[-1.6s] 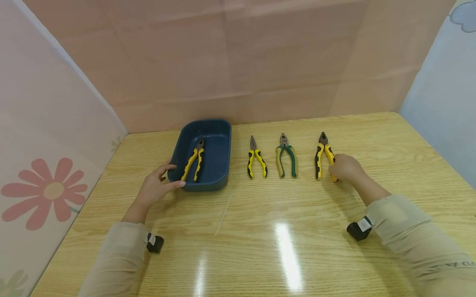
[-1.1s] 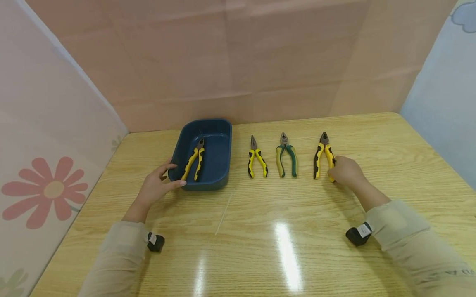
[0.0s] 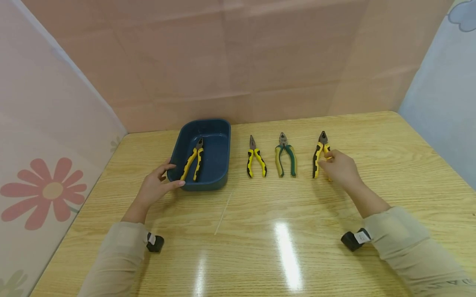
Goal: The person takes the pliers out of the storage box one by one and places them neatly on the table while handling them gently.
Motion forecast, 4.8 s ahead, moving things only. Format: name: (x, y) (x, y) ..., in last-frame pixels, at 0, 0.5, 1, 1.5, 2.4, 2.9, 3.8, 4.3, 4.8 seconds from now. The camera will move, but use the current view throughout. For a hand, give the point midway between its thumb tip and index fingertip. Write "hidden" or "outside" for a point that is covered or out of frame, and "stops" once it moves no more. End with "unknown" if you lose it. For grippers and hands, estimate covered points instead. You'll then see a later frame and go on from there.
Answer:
right hand: (328, 159) (309, 160) (294, 160) (275, 162) (253, 161) (241, 160) (226, 159) (218, 160) (212, 161)

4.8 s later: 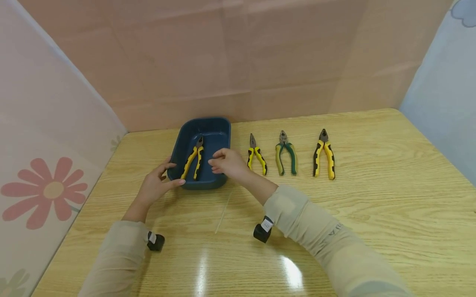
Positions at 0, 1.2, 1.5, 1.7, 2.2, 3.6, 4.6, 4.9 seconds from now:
right hand: (213, 160) (200, 162) (198, 162) (198, 163) (196, 168) (197, 173) (201, 165) (201, 163)

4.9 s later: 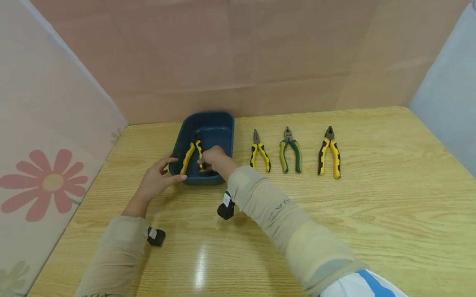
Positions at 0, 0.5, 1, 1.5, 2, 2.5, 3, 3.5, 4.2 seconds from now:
yellow and black combination pliers: (194, 151) (193, 151) (194, 148) (193, 144) (199, 145) (204, 144) (211, 144) (226, 144) (251, 141)
right hand: (203, 159) (202, 153) (201, 154) (199, 155) (207, 158) (216, 157) (224, 159) (238, 160) (265, 159)

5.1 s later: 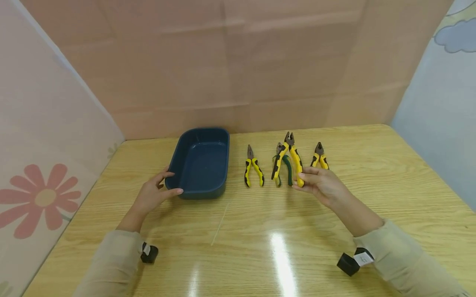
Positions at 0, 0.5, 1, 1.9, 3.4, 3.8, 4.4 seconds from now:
yellow and black combination pliers: hidden (308, 157) (323, 155) (349, 167) (353, 167) (352, 167) hidden

